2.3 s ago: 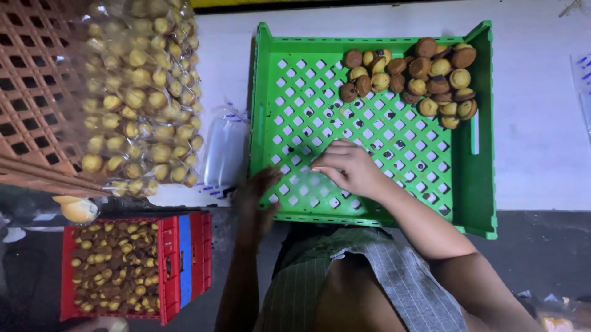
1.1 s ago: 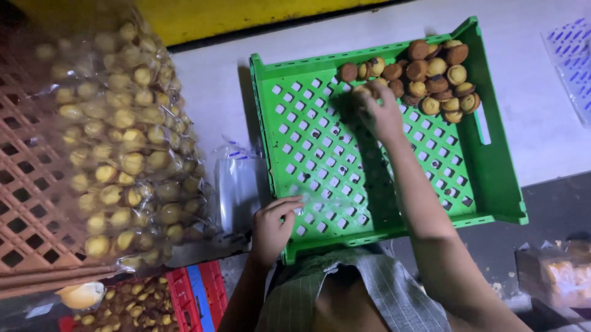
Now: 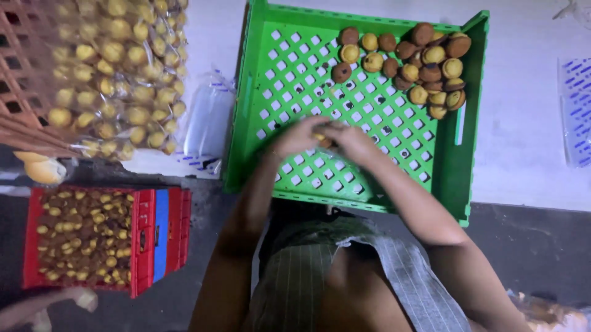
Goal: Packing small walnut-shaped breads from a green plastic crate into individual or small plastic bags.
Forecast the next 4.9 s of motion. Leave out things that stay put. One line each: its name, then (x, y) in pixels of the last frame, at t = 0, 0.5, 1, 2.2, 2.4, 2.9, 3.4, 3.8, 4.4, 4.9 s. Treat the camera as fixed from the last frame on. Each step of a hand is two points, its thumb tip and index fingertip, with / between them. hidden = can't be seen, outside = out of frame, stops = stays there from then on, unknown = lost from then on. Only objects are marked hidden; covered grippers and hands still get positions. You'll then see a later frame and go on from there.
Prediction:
small clear plastic bag: (323, 138) (306, 127) (289, 113) (309, 137) (303, 134) (202, 107) hidden hidden hidden hidden
small clear plastic bag: hidden hidden hidden hidden hidden hidden hidden (204, 105) (288, 155) (290, 163)
handful of walnut breads: (323, 138) (303, 127) (282, 114) (296, 138) hidden hidden hidden hidden hidden hidden
brown walnut bread: (342, 72) (342, 72) (342, 72) (318, 139) hidden hidden hidden hidden hidden hidden
yellow walnut bread: (373, 62) (369, 71) (365, 81) (331, 111) (296, 134) hidden hidden hidden hidden hidden
left hand: (317, 144)/(333, 123) (288, 141)/(306, 114) (273, 119)/(292, 94) (296, 145)/(305, 113) (292, 138)/(307, 114) (189, 98)/(190, 97) (221, 140)/(217, 130) (225, 127)/(221, 123) (256, 156)/(265, 152) (257, 171)/(269, 167)
right hand: (326, 154)/(321, 140) (342, 79)/(344, 69) (368, 97)/(366, 85) (352, 109)/(350, 113) (311, 137)/(316, 134) (316, 114)/(314, 112) (294, 121)/(291, 118) (226, 124)/(219, 113) (357, 112)/(356, 90) (384, 58)/(396, 41)

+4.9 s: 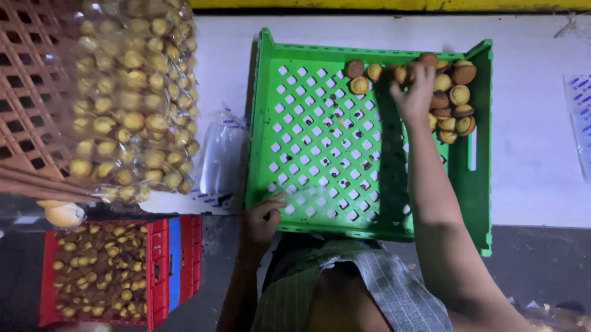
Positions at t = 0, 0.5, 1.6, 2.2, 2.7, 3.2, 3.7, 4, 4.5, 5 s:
small clear plastic bag: (309, 200) (299, 195) (319, 155) (303, 154) (274, 159) (140, 146) hidden hidden hidden hidden
small clear plastic bag: hidden hidden hidden hidden hidden hidden (225, 151) (333, 195) (318, 187) (306, 195)
handful of walnut breads: (362, 75) (364, 63) (314, 158) hidden hidden hidden hidden hidden hidden hidden
two-tone walnut bread: hidden hidden (356, 91) (304, 158) hidden hidden hidden hidden hidden hidden
left hand: (277, 210)/(288, 205) (270, 189)/(286, 181) (312, 169)/(319, 140) (292, 169)/(301, 136) (273, 157)/(266, 145) (131, 148)/(128, 135) (232, 166)/(234, 172) (328, 197)/(329, 192) (287, 196)/(298, 189) (276, 196)/(289, 189)
right hand: (393, 87)/(404, 71) (350, 69)/(361, 51) (351, 113)/(357, 95) (346, 107)/(350, 93) (280, 162)/(287, 162) (309, 166)/(307, 162) (319, 200)/(313, 186) (337, 195)/(337, 195) (424, 121)/(424, 114) (461, 96)/(475, 93)

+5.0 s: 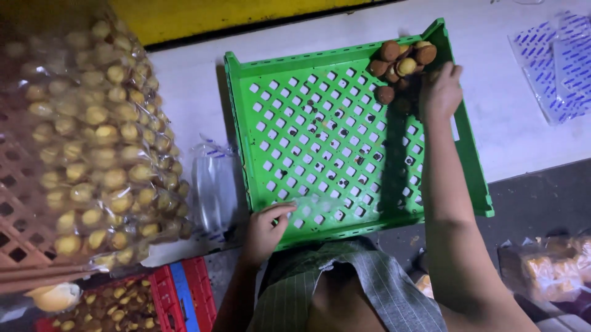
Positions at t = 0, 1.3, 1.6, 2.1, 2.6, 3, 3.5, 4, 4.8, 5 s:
small clear plastic bag: (314, 207) (355, 177) (345, 164) (359, 168) (350, 178) (325, 175) (288, 174) (153, 231) hidden hidden
small clear plastic bag: hidden hidden hidden hidden hidden hidden hidden hidden (222, 205) (284, 223)
handful of walnut breads: hidden (401, 39) (344, 164) (354, 172) (335, 183) (312, 179) hidden hidden hidden hidden
yellow walnut bread: hidden hidden (449, 110) (396, 145) (347, 177) (327, 174) hidden hidden hidden hidden
two-tone walnut bread: hidden hidden hidden hidden (426, 127) (414, 122) hidden hidden hidden hidden
left hand: (286, 215)/(296, 205) (331, 193)/(336, 180) (338, 177)/(343, 154) (345, 179)/(355, 153) (333, 187)/(343, 161) (313, 177)/(325, 149) (275, 170)/(286, 167) (173, 254)/(154, 262) (228, 204)/(225, 207) (271, 216)/(267, 211)
right hand: (429, 75)/(442, 70) (383, 58)/(407, 25) (340, 183)/(327, 171) (436, 93)/(436, 79) (373, 151)/(372, 145) (411, 121)/(417, 116) (297, 178)/(302, 161) (148, 224)/(153, 221) (232, 204)/(228, 201) (273, 190)/(271, 193)

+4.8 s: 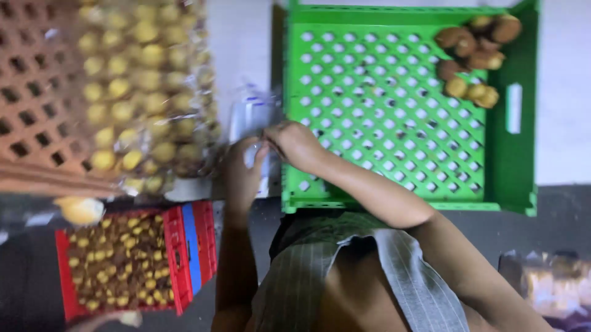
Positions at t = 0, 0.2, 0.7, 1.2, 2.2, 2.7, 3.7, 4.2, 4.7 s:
small clear plastic bag: (256, 148) (320, 174) (375, 176) (383, 178) (381, 119) (405, 134) (346, 117) outside hidden
handful of walnut breads: (473, 92) (473, 92) (474, 90) (495, 88) (433, 119) (397, 138) hidden hidden hidden
brown walnut bread: hidden hidden hidden hidden (475, 91) (458, 86) hidden hidden hidden
left hand: (262, 148)/(257, 151) (309, 164)/(306, 158) (349, 177)/(362, 174) (349, 180)/(362, 179) (408, 146)/(423, 137) (390, 148)/(409, 119) (331, 108)/(342, 105) outside outside
right hand: (267, 147)/(264, 144) (316, 138)/(313, 141) (465, 93)/(473, 83) (473, 100)/(497, 78) (378, 149)/(377, 137) (450, 95)/(455, 90) (353, 127)/(363, 98) (398, 124)/(398, 118) (415, 150)/(411, 146)

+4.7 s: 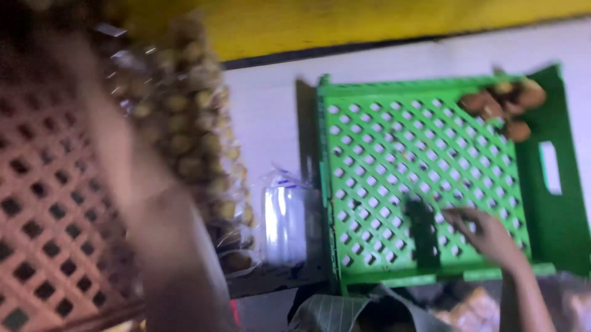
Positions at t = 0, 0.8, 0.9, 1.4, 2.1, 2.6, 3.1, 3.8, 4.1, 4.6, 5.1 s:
small clear plastic bag: hidden (274, 219) (274, 220) (411, 259) (414, 253) (435, 259) (452, 272) (445, 273) (443, 259) (449, 230) (456, 246)
handful of walnut breads: hidden hidden hidden (523, 184) (523, 184) (520, 159) (531, 166) (528, 152) (527, 152) (497, 205) (461, 255)
left hand: outside (294, 253)/(288, 243) (293, 249)/(291, 244) (396, 273)/(407, 255) (375, 249)/(388, 247) (396, 264)/(408, 262) (412, 280)/(428, 273) (402, 270)/(418, 266) (410, 249)/(424, 244) (429, 235)/(437, 218) (435, 267)/(450, 236)
right hand: (450, 221)/(443, 214) (504, 102)/(507, 107) (523, 86)/(521, 93) (456, 261)/(449, 221) (462, 217)/(488, 205) (506, 168)/(522, 158) (514, 170)/(517, 157) (506, 161)/(538, 144) (502, 168)/(531, 141) (472, 224)/(503, 191) (465, 240)/(460, 232)

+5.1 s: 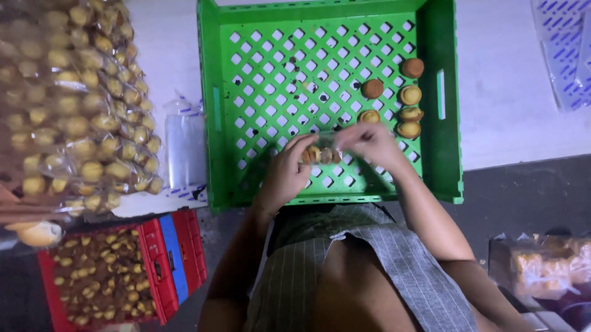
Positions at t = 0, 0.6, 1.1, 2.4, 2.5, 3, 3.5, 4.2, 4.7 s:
small clear plastic bag: (323, 149) (318, 148) (265, 130) hidden hidden hidden hidden hidden hidden
small clear plastic bag: hidden hidden hidden hidden hidden (188, 155) (351, 177) (301, 175) (328, 148)
handful of walnut breads: (320, 154) (302, 153) hidden hidden hidden hidden hidden hidden hidden
yellow walnut bread: (369, 118) (323, 152) hidden hidden hidden hidden hidden hidden hidden
brown walnut bread: (372, 89) (372, 89) (254, 131) hidden hidden hidden hidden hidden hidden
brown walnut bread: (413, 68) (413, 68) (413, 68) (413, 68) (413, 68) (413, 68) (413, 68) (413, 68) (422, 44)
handful of walnut breads: (410, 113) (410, 113) (410, 113) (410, 113) (410, 113) (410, 113) (410, 113) (409, 94) (415, 55)
left hand: (303, 169)/(318, 139) (302, 164)/(315, 130) (250, 140)/(265, 113) unknown
right hand: (341, 147)/(336, 140) (333, 125)/(334, 119) (278, 136)/(279, 131) (332, 144)/(332, 131) (333, 138)/(330, 123) (291, 177)/(281, 160) (354, 156)/(353, 155) (399, 105)/(416, 85) (405, 67)/(416, 41)

